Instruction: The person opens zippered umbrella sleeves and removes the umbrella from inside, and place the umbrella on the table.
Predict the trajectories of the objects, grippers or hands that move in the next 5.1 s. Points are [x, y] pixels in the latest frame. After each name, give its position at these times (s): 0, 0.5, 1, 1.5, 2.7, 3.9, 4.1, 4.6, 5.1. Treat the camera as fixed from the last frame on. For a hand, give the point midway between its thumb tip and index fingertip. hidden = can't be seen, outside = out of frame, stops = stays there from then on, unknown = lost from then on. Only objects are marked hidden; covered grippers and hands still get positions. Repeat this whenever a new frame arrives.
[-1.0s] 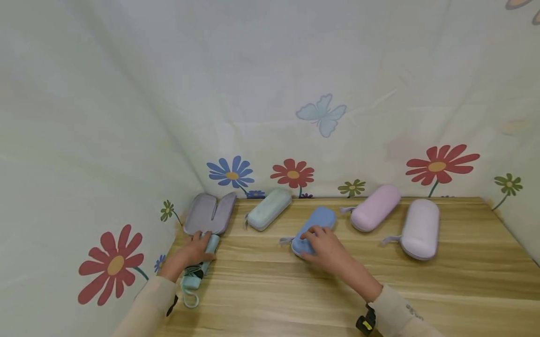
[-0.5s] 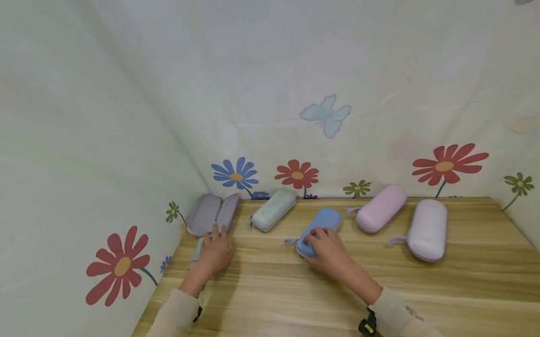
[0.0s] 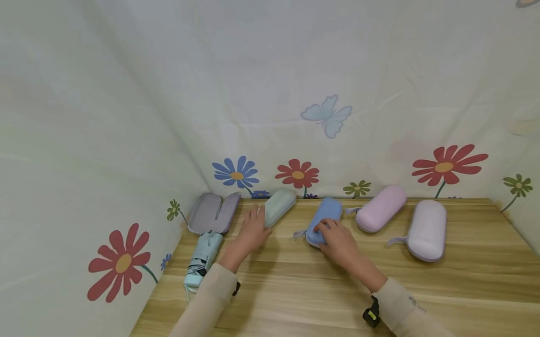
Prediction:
mint green zippered case: [276, 208] [275, 208] [276, 209] [277, 210] [274, 249] [271, 247] stops
left hand: [262, 215] [271, 201] [274, 202] [274, 204] [270, 226] [285, 239] [282, 233] [277, 229] [277, 230]
right hand: [311, 237] [313, 233] [307, 231] [305, 233] [303, 234] [298, 243] [297, 251] [293, 259] [292, 253]

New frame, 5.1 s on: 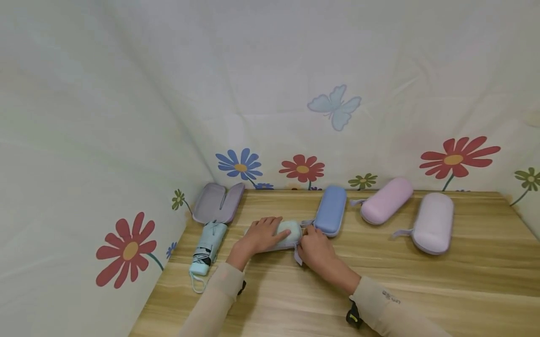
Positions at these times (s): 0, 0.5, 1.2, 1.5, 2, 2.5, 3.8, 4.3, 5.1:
mint green zippered case: [275, 236] [275, 236] [276, 238] [276, 240] [279, 243] [275, 239] [281, 250] [282, 250] [278, 244]
left hand: [281, 222] [281, 223] [283, 229] [284, 232] [278, 224] [264, 217] [286, 230] [287, 230] [286, 239]
right hand: [296, 245] [294, 245] [298, 245] [299, 248] [303, 245] [288, 261] [295, 236] [298, 236] [304, 238]

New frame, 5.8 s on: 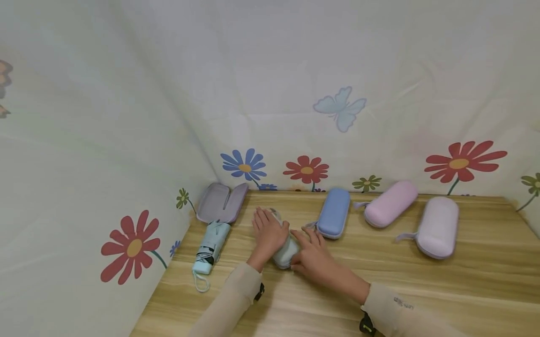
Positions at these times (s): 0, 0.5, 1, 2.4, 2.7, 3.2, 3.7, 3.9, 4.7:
mint green zippered case: [280, 241] [280, 241] [280, 242] [280, 244] [279, 245] [280, 244] [280, 244] [280, 244] [279, 219]
left hand: [270, 213] [272, 214] [279, 216] [281, 219] [281, 219] [281, 219] [281, 219] [281, 219] [279, 198]
right hand: [287, 264] [293, 259] [291, 246] [289, 233] [290, 246] [289, 231] [289, 234] [290, 232] [299, 227]

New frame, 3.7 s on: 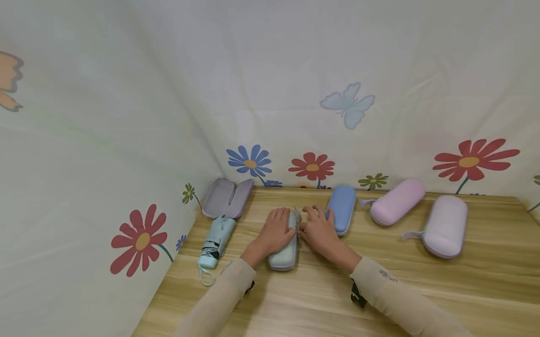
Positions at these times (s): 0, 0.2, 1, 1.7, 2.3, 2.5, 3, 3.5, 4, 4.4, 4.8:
mint green zippered case: [284, 241] [284, 240] [284, 216] [285, 217] [288, 215] [284, 213] [285, 211] [288, 208] [285, 207] stops
left hand: [286, 216] [286, 215] [284, 195] [287, 197] [294, 206] [294, 214] [289, 207] [285, 196] [269, 201] [277, 209] [279, 205]
right hand: [293, 231] [295, 229] [303, 224] [304, 220] [309, 210] [312, 211] [313, 211] [311, 212] [305, 212] [302, 212] [292, 206]

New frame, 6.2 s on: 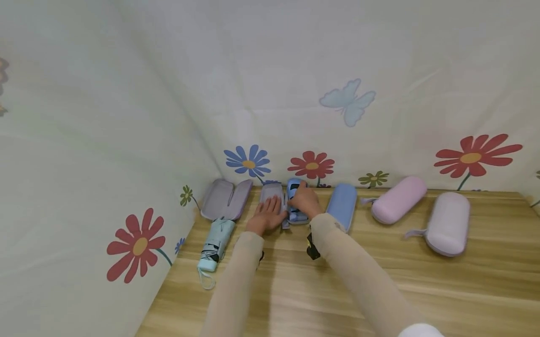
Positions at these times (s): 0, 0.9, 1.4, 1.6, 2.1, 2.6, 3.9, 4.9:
blue folded umbrella: [297, 201] [298, 200] [290, 208] [291, 236] [287, 249] [283, 249] stops
left hand: [279, 203] [277, 204] [274, 202] [277, 201] [277, 200] [277, 200] [270, 186] [321, 212]
right hand: [291, 191] [293, 192] [286, 201] [285, 225] [279, 234] [277, 234] [290, 229] [380, 210]

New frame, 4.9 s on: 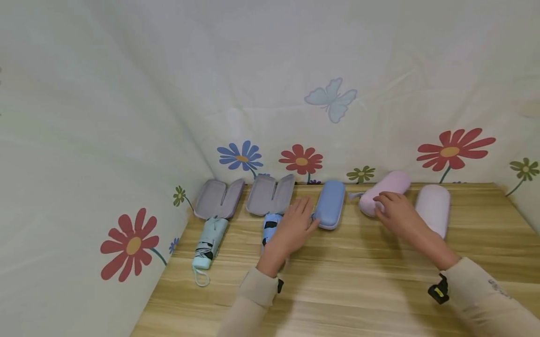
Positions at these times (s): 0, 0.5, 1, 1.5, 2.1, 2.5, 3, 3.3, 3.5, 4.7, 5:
pink zippered case: [385, 194] [385, 193] [384, 194] [385, 194] [385, 194] [385, 193] [385, 194] [385, 194] [384, 194] [403, 193] [404, 193]
left hand: [310, 207] [327, 200] [326, 199] [324, 200] [326, 200] [327, 206] [320, 197] [326, 197] [326, 197] [324, 200] [333, 208]
right hand: [366, 203] [361, 204] [355, 206] [355, 207] [357, 208] [357, 209] [356, 207] [357, 210] [359, 209] [376, 205] [353, 200]

